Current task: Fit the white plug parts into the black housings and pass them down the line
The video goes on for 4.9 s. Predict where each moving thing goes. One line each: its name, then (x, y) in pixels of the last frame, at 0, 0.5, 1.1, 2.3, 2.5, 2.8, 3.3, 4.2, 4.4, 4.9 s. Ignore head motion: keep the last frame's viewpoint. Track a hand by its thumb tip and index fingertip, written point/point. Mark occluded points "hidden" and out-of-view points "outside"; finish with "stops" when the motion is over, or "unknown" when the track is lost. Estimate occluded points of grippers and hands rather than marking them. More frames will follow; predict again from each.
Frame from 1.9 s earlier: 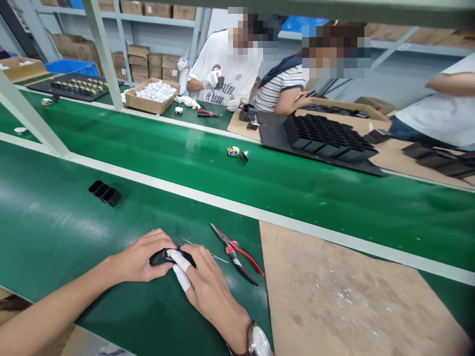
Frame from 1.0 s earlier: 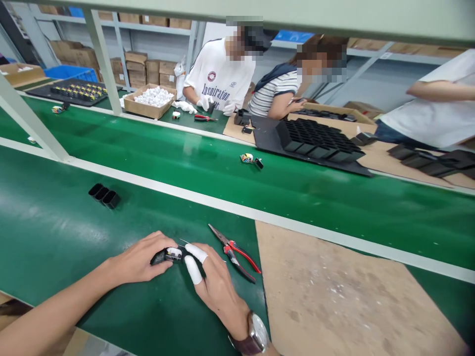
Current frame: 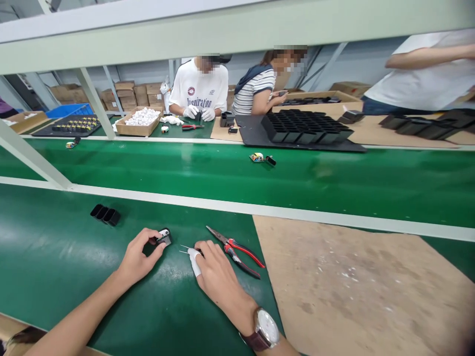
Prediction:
black housing with white plug fitted: (162, 238) (164, 234) (164, 233) (162, 234) (162, 237) (163, 235) (161, 184) (225, 187) stops
metal tweezers: (186, 250) (178, 256) (177, 256) (198, 240) (218, 249) stops
black plastic housing: (112, 218) (112, 218) (112, 218) (112, 218) (112, 218) (112, 218) (112, 218) (109, 219) (121, 218) (167, 246)
white plug part: (97, 179) (97, 179) (97, 179) (97, 179) (97, 179) (97, 179) (97, 179) (97, 179) (97, 179) (140, 183)
left hand: (161, 243)/(160, 237) (168, 253)/(171, 250) (163, 252)/(165, 254) (157, 239)/(153, 217) (163, 245)/(162, 231) (159, 239)/(161, 236) (161, 185)/(156, 178) (116, 219)/(113, 216) (132, 219)/(130, 224) (150, 192)/(147, 185)
right hand: (203, 260)/(193, 259) (194, 264)/(184, 265) (193, 265)/(184, 265) (192, 263)/(183, 255) (176, 274)/(175, 248) (170, 281)/(170, 264) (214, 253)/(203, 242) (199, 270)/(181, 264) (201, 271)/(182, 266) (199, 270)/(182, 262)

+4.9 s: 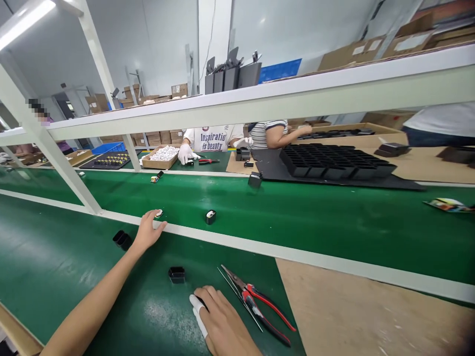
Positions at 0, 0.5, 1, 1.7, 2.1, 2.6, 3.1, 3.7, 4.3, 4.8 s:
black plastic housing: (177, 275) (177, 275) (174, 292) (177, 290) (177, 290) (177, 291) (177, 292) (171, 289) (173, 288) (173, 293)
white plug part: (158, 214) (202, 266) (195, 284) (182, 274) (180, 275) (173, 272) (177, 280) (177, 274) (170, 270) (160, 272)
left hand: (166, 222)/(164, 215) (193, 262)/(193, 246) (181, 297)/(194, 288) (187, 299)/(194, 279) (187, 299)/(193, 278) (187, 300)/(194, 278) (188, 301)/(194, 278) (178, 314)/(186, 269) (184, 305)/(186, 277) (184, 306)/(190, 279)
right hand: (212, 320)/(193, 305) (216, 300)/(206, 291) (204, 299)/(196, 282) (201, 309)/(196, 285) (201, 316)/(191, 289) (198, 306)/(197, 270) (200, 306)/(197, 277) (205, 301)/(199, 275) (203, 306)/(195, 278) (197, 313)/(189, 284)

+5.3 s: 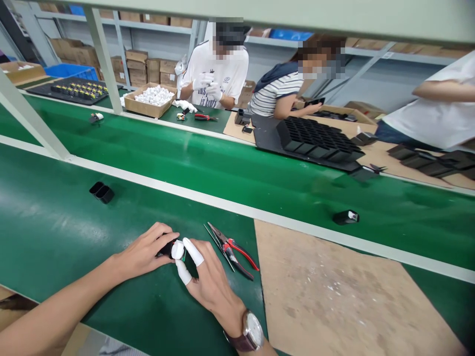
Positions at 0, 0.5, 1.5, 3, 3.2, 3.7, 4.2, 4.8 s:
metal tweezers: (220, 248) (220, 248) (220, 248) (220, 248) (220, 248) (208, 246) (196, 243) (186, 246)
white plug part: (177, 250) (177, 249) (175, 248) (174, 250) (176, 249) (172, 242) (171, 241) (176, 245)
left hand: (172, 256)/(182, 235) (174, 257)/(183, 237) (174, 260)/(183, 236) (171, 259)/(181, 235) (170, 256)/(180, 232) (169, 251)/(176, 225) (170, 249)/(175, 225) (173, 254)/(177, 229)
right hand: (185, 260)/(183, 238) (184, 260)/(182, 238) (182, 264)/(178, 253) (185, 260)/(174, 244) (192, 254)/(187, 235) (210, 257)/(194, 237) (211, 256)/(198, 250) (200, 259)/(191, 262)

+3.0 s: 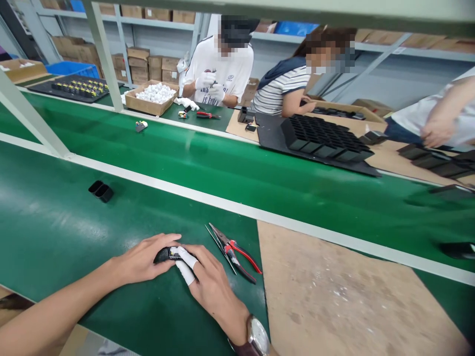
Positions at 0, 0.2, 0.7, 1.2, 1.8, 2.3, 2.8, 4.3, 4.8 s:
metal tweezers: (221, 250) (221, 250) (207, 247) (196, 245) (184, 248) (184, 249) (185, 251) (197, 246) (197, 246)
black plastic housing: (165, 255) (169, 252) (166, 247) (175, 254) (183, 257) (181, 259) (181, 256) (160, 253) (162, 254)
white plug part: (174, 252) (176, 249) (172, 243) (181, 251) (190, 255) (188, 257) (187, 254) (168, 250) (171, 252)
left hand: (170, 262)/(181, 237) (169, 259)/(180, 234) (169, 253)/(176, 227) (170, 251)/(175, 226) (172, 256)/(177, 231) (174, 260)/(180, 234) (172, 255)/(177, 231) (171, 258)/(174, 238) (171, 258)/(175, 240)
right hand: (185, 264)/(174, 247) (192, 257)/(187, 238) (211, 260)/(195, 240) (212, 259)/(199, 252) (200, 263)/(191, 265) (199, 265)/(189, 270) (203, 261)/(193, 261) (182, 265)/(176, 245) (184, 262)/(179, 248)

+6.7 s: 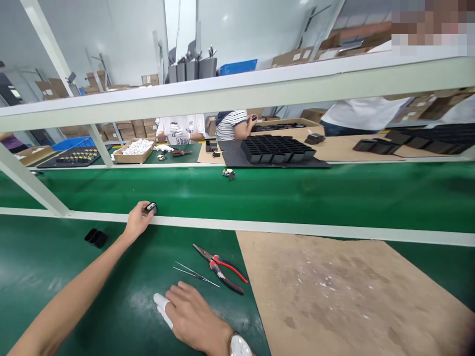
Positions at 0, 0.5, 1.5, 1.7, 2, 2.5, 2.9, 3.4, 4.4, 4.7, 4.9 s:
metal tweezers: (197, 275) (197, 275) (197, 275) (197, 275) (187, 270) (192, 271) (197, 272) (206, 275) stops
black plastic housing: (151, 209) (211, 209) stops
white plug part: (150, 206) (211, 206) stops
black plastic housing: (100, 239) (100, 239) (117, 243) (119, 244) (119, 244) (119, 244) (119, 244) (119, 243) (147, 267) (149, 270) (153, 273)
white plug part: (47, 205) (47, 205) (47, 205) (47, 205) (47, 205) (90, 203) (144, 247) (160, 276) (166, 269) (164, 270) (166, 275)
left hand: (153, 212)/(151, 205) (149, 225)/(146, 230) (124, 246)/(118, 234) (109, 230)/(105, 222) (92, 214)/(86, 212) (95, 207)/(87, 205) (147, 258)/(149, 244) (121, 247)/(118, 240) (154, 270)/(154, 261) (156, 275)/(157, 255) (159, 281)/(162, 258)
right hand: (165, 308)/(165, 308) (169, 309)/(166, 311) (182, 308)/(170, 311) (184, 302)/(167, 299) (196, 278)/(181, 261) (205, 273)/(187, 256) (205, 270)/(191, 257) (167, 287)/(162, 276) (171, 296)/(171, 260) (174, 283)/(167, 257) (172, 284)/(168, 262)

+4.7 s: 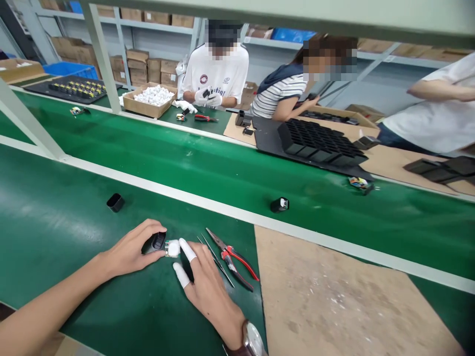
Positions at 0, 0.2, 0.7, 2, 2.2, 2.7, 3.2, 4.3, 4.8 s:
metal tweezers: (216, 261) (216, 261) (216, 261) (216, 261) (216, 261) (216, 261) (216, 261) hidden (186, 247)
black plastic housing: (154, 243) (158, 247) (159, 250) (161, 251) stops
white plug part: (173, 248) (173, 253) (173, 252) (176, 257) (175, 256) (176, 257) (175, 257) (167, 251) (168, 250)
left hand: (162, 251)/(167, 231) (164, 257)/(171, 235) (166, 256)/(176, 230) (165, 257)/(171, 225) (165, 257)/(172, 227) (166, 258)/(174, 229) (166, 260)/(176, 232) (163, 260)/(173, 229) (169, 258)/(172, 245)
right hand: (181, 263)/(180, 237) (179, 263)/(178, 241) (187, 269)/(174, 259) (185, 267)/(185, 249) (184, 267)/(183, 248) (183, 266)/(182, 247) (182, 266)/(180, 246) (197, 253)/(197, 241) (203, 262)/(191, 252)

